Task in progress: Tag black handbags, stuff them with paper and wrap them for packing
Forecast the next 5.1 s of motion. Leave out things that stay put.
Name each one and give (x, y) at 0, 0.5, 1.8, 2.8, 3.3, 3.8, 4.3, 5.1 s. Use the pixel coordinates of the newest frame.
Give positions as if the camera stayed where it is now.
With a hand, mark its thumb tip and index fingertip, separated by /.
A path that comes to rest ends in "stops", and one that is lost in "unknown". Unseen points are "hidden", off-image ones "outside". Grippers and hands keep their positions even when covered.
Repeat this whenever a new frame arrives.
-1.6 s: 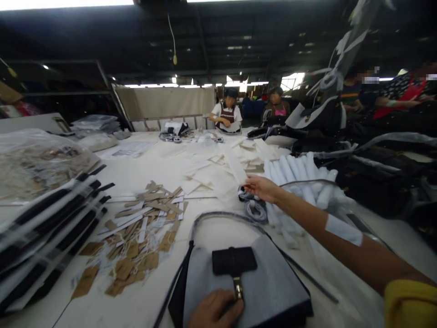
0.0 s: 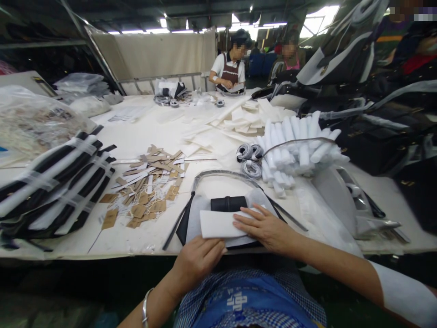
flat white foam pad: (227, 224) (228, 227) (238, 222) (236, 225) (236, 225) (236, 225) (234, 224) (240, 219)
white foam roll: hidden hidden hidden hidden hidden (304, 183) (311, 167) (268, 275)
left hand: (223, 250)/(228, 245) (230, 244)/(243, 229) (231, 243)/(242, 229) (232, 242)/(247, 231) (236, 245)/(248, 230) (232, 240)/(247, 229) (229, 237)/(246, 228) (231, 235)/(246, 223)
right hand: (256, 232)/(234, 224) (255, 235)/(243, 225) (211, 189)/(209, 190) (292, 229)/(281, 219) (285, 245)/(285, 254) (306, 197)/(309, 199) (310, 187)/(311, 189) (315, 271)/(300, 257)

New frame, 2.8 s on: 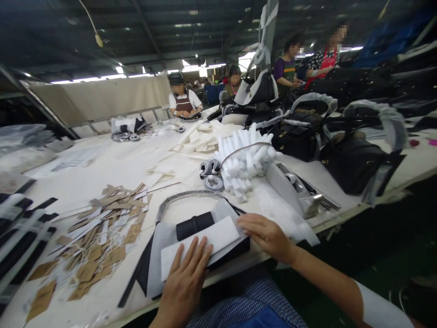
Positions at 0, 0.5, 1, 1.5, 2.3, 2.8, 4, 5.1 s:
black handbag with white protective sheet: (197, 242) (196, 243) (196, 243) (196, 242) (195, 239) (195, 238) (195, 241) (188, 246)
flat white foam pad: (201, 246) (200, 246) (200, 246) (199, 246) (202, 237) (200, 236) (200, 241) (185, 243)
white foam roll: hidden hidden (246, 184) (249, 169) (230, 291) (219, 260) (224, 255) (225, 246)
left hand: (200, 267)/(211, 247) (204, 268)/(211, 246) (199, 264)/(210, 246) (196, 262)/(210, 245) (196, 259)/(209, 240) (202, 264)/(208, 238) (212, 256)/(220, 237) (201, 255)/(208, 237)
right hand: (247, 230)/(237, 223) (247, 248)/(252, 258) (250, 196)/(254, 197) (254, 186)/(255, 187) (270, 264)/(255, 255) (219, 262)/(211, 259) (257, 242)/(252, 229) (248, 239)/(244, 238)

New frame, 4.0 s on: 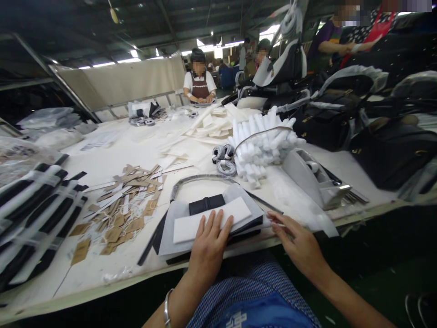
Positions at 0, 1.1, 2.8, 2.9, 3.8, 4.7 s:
black handbag with white protective sheet: (207, 219) (201, 222) (192, 211) (197, 212) (203, 223) (201, 221)
flat white foam pad: (212, 220) (198, 219) (192, 209) (194, 210) (206, 223) (204, 219)
white foam roll: (236, 234) (238, 225) (226, 211) (226, 211) (226, 211) hidden
translucent white wrapping strip: hidden hidden hidden (244, 253) (223, 172) (231, 216)
left hand: (223, 235)/(232, 218) (213, 232)/(221, 216) (202, 221)/(210, 203) (206, 221)/(214, 205) (220, 234)/(229, 222) (219, 231)/(226, 217)
right hand: (271, 226)/(265, 214) (262, 222)/(257, 221) unknown

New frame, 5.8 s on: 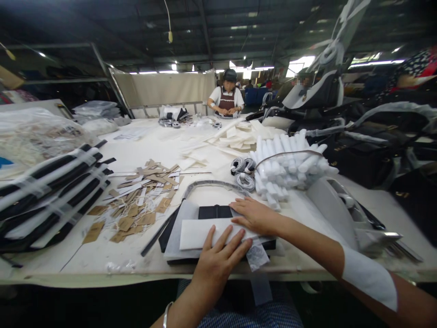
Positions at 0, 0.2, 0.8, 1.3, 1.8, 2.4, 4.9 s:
translucent white wrapping strip: (255, 248) (255, 249) (255, 250) (254, 252) (252, 235) (255, 260) (259, 284)
left hand: (241, 256)/(250, 241) (241, 255)/(250, 242) (237, 255)/(250, 240) (244, 266)/(250, 235) (242, 247)/(250, 237) (241, 246)/(250, 236) (237, 246)/(250, 236)
right hand: (232, 219)/(229, 207) (233, 217)/(235, 215) (269, 267)/(258, 245) (270, 263)/(257, 259) (290, 281)/(270, 270) (274, 305)/(254, 297) unknown

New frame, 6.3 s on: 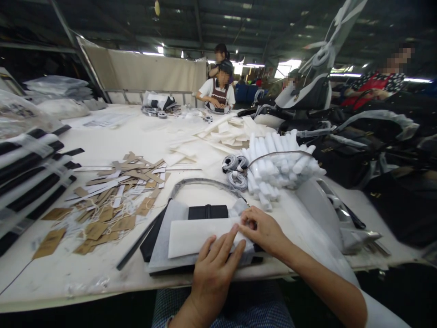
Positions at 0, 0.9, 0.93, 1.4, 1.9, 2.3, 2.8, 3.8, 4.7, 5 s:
translucent white wrapping strip: (242, 237) (245, 244) (246, 244) (246, 246) (247, 246) (248, 244) (247, 243) (243, 239) stops
piece of clear tape: hidden hidden hidden (347, 213) (362, 234) (377, 255) (345, 260) (237, 228) (232, 218) hidden
right hand: (238, 226)/(243, 227) (356, 210)/(356, 214) (355, 209)/(358, 217) (341, 206)/(344, 213) unknown

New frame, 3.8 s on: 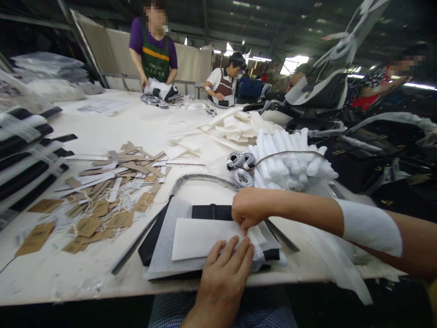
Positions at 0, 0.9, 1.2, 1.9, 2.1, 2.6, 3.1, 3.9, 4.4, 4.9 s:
black handbag with white protective sheet: (212, 237) (214, 238) (216, 241) (215, 241) (219, 239) (211, 240) (215, 239) (203, 216) (205, 224) (206, 221)
flat white foam pad: (216, 239) (219, 238) (222, 241) (222, 241) (224, 239) (217, 236) (221, 239) (201, 207) (207, 212) (207, 211)
white foam roll: hidden hidden hidden hidden hidden hidden (221, 275) (213, 228) (220, 233) (223, 229)
translucent white wrapping strip: (254, 246) (253, 246) (257, 249) (255, 247) (260, 249) (250, 246) (251, 248) (235, 202) (242, 209) (241, 207)
piece of clear tape: (244, 231) (237, 219) hidden hidden hidden hidden hidden hidden hidden hidden
translucent white wrapping strip: hidden hidden hidden hidden hidden hidden hidden (395, 286) (325, 238) (321, 251)
left hand: (249, 267)/(256, 249) (251, 270)/(256, 249) (255, 272)/(258, 253) (248, 264)/(255, 248) (253, 272)/(258, 250) (230, 275)/(242, 258) (181, 267)/(196, 249) (182, 262)/(178, 235) (181, 259)/(185, 234) (181, 258)/(183, 232)
right hand: (245, 232)/(243, 227) (239, 222)/(237, 210) (230, 208)/(232, 206) (233, 217)/(225, 209) (230, 205)/(227, 206) (247, 268)/(238, 240) (253, 291)/(241, 276) (240, 308)/(238, 280) (334, 246)/(325, 244) (313, 262)/(305, 254)

